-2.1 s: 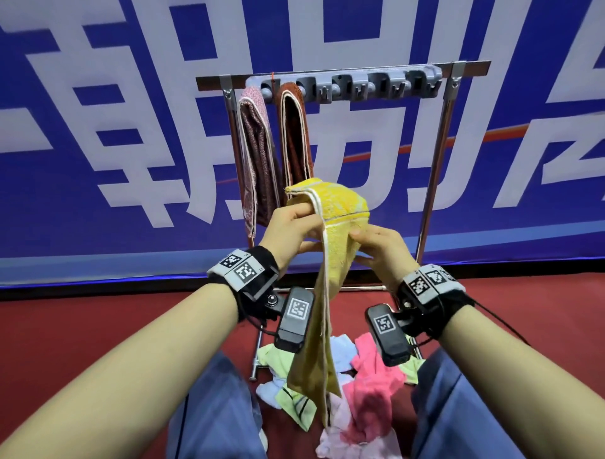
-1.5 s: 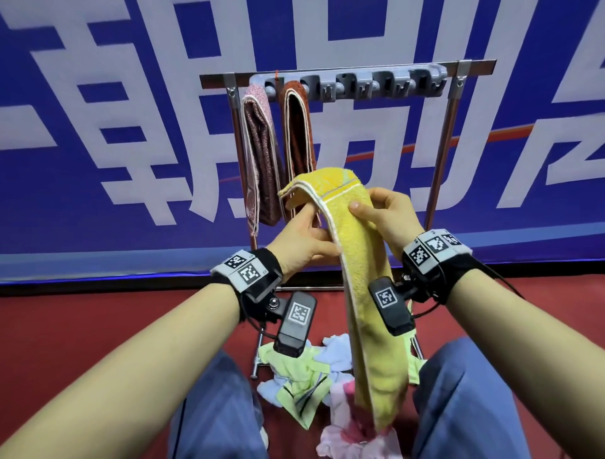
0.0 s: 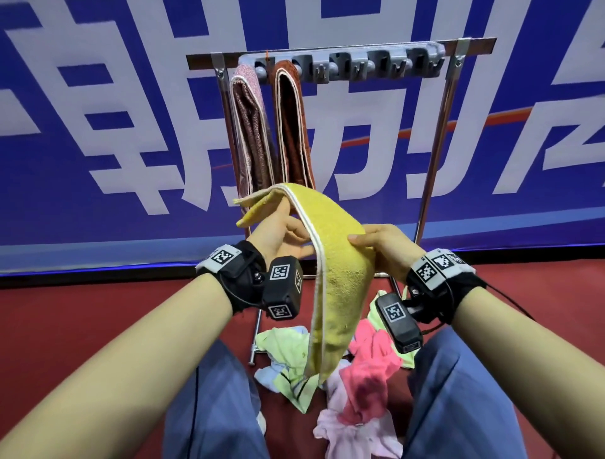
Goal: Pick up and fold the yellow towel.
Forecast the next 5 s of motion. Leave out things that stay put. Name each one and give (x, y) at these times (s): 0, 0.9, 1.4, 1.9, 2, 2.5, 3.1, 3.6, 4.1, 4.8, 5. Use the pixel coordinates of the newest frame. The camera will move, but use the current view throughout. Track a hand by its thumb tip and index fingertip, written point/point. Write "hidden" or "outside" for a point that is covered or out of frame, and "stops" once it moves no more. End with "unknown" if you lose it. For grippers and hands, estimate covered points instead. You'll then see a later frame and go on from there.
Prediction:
yellow towel: (336, 251) (329, 290) (333, 295) (345, 289) (343, 289) (354, 293) (358, 269) (339, 291) (342, 280) stops
left hand: (305, 235)/(313, 204) (336, 222)/(337, 215) (318, 217)/(326, 212) (317, 232)/(332, 222) (315, 231)/(334, 229) (305, 237)/(322, 231) (323, 225)/(327, 221) (326, 219)/(326, 215) (331, 210)/(328, 205) (335, 223)/(336, 206) (335, 217)/(336, 206)
right hand: (347, 238)/(343, 241) (339, 224)/(341, 214) (329, 244)/(329, 228) (338, 230)/(337, 224) (341, 230)/(342, 222) (338, 241)/(344, 237) (369, 225)/(361, 219) (351, 235)/(339, 225) (335, 221)/(345, 231) (338, 227)/(350, 231) (341, 229)/(353, 234)

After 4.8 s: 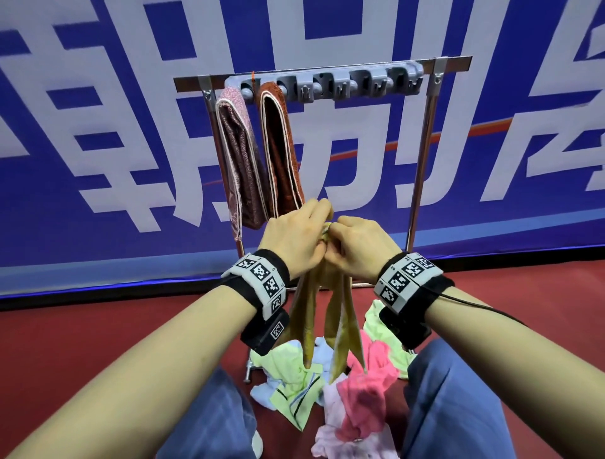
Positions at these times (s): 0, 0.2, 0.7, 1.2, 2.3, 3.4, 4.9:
yellow towel: (333, 298) (331, 300) (358, 298) (324, 299) (303, 282) (316, 283) (345, 216)
left hand: (322, 241)/(322, 224) (322, 234)/(323, 224) (318, 236)/(318, 229) (327, 230)/(326, 226) (250, 222)/(252, 220) (304, 209)/(305, 202) (314, 141)/(317, 132)
right hand: (325, 245)/(337, 248) (328, 247)/(341, 250) (351, 253)/(362, 258) (325, 281)/(349, 288) (342, 316)/(346, 309) (321, 229)/(327, 217) (335, 155)/(338, 138)

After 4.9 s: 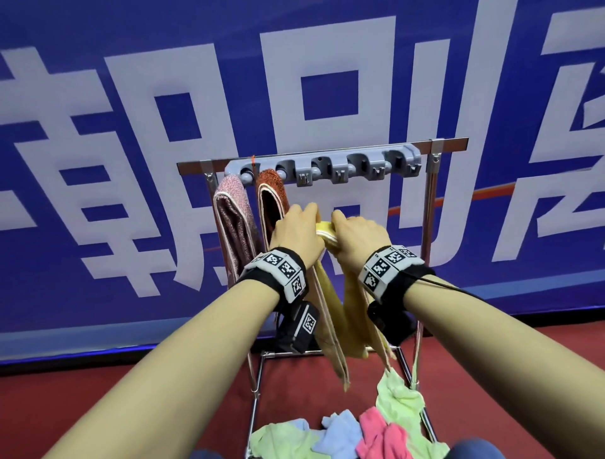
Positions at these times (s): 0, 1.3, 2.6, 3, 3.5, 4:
yellow towel: (348, 298) (327, 250) (310, 224) (322, 226) (310, 231) (312, 230)
left hand: (312, 231)/(315, 222) (300, 175)/(304, 166) (294, 240)/(297, 235) (285, 260)/(288, 252) (308, 285)/(307, 273) (322, 369)/(328, 369)
right hand: (335, 243)/(337, 226) (329, 190)/(323, 179) (326, 247)/(331, 247) (341, 257)/(344, 257) (317, 289)/(315, 281) (346, 357)/(346, 350)

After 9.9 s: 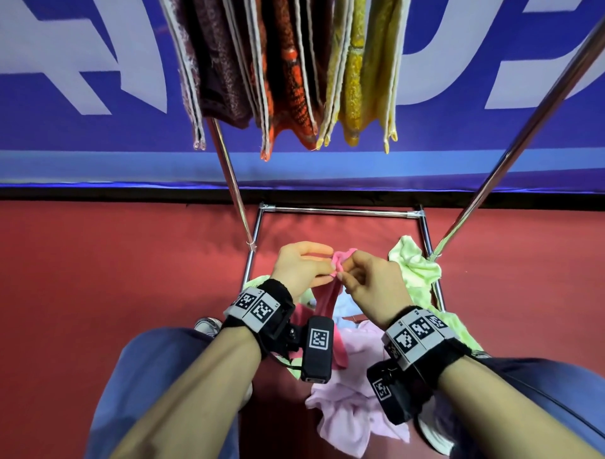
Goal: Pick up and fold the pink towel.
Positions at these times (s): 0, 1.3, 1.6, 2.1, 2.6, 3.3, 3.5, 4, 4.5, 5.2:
bright pink towel: (326, 305) (326, 317) (326, 310) (328, 295) (331, 295) (340, 309) (342, 313) (328, 303) (361, 266) (376, 303)
left hand: (334, 273)/(334, 255) (341, 273)/(340, 253) (328, 271)/(339, 254) (297, 244)/(305, 231) (281, 252)/(303, 244) (306, 296)/(323, 284) (311, 301)/(325, 285) (298, 208)/(314, 206) (269, 96)/(306, 85) (298, 173)/(327, 171)
right hand: (339, 276)/(342, 276) (351, 282)/(348, 266) (346, 289)/(343, 278) (356, 277)/(362, 273) (367, 246)/(373, 245) (378, 250)/(381, 247) (381, 262)/(383, 259) (423, 189)/(425, 190) (577, 14)/(575, 14) (508, 109)/(516, 104)

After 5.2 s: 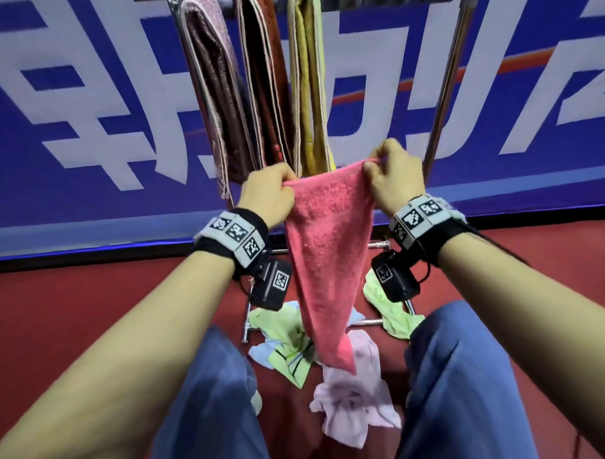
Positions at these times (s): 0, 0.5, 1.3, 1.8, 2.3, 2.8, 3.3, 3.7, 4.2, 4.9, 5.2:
bright pink towel: (329, 256) (323, 303) (320, 317) (318, 319) (317, 318) (317, 316) (316, 317) (317, 316) (318, 321) (336, 184) (327, 220)
left hand: (285, 195)/(297, 194) (302, 288)/(320, 269) (312, 295)/(314, 272) (303, 291)/(306, 272) (301, 282)/(313, 277) (310, 289)/(317, 277) (309, 292)/(320, 283) (307, 295)/(310, 280) (304, 299)/(309, 293) (290, 77)/(298, 59) (293, 149)/(307, 143)
right hand: (366, 163)/(369, 161) (344, 254)/(346, 253) (320, 291)/(317, 284) (315, 294)/(312, 288) (320, 296)/(315, 292) (324, 289)/(314, 279) (324, 290)/(321, 285) (328, 283)/(326, 278) (332, 290)/(329, 287) (351, 100)/(352, 82) (342, 151)/(343, 139)

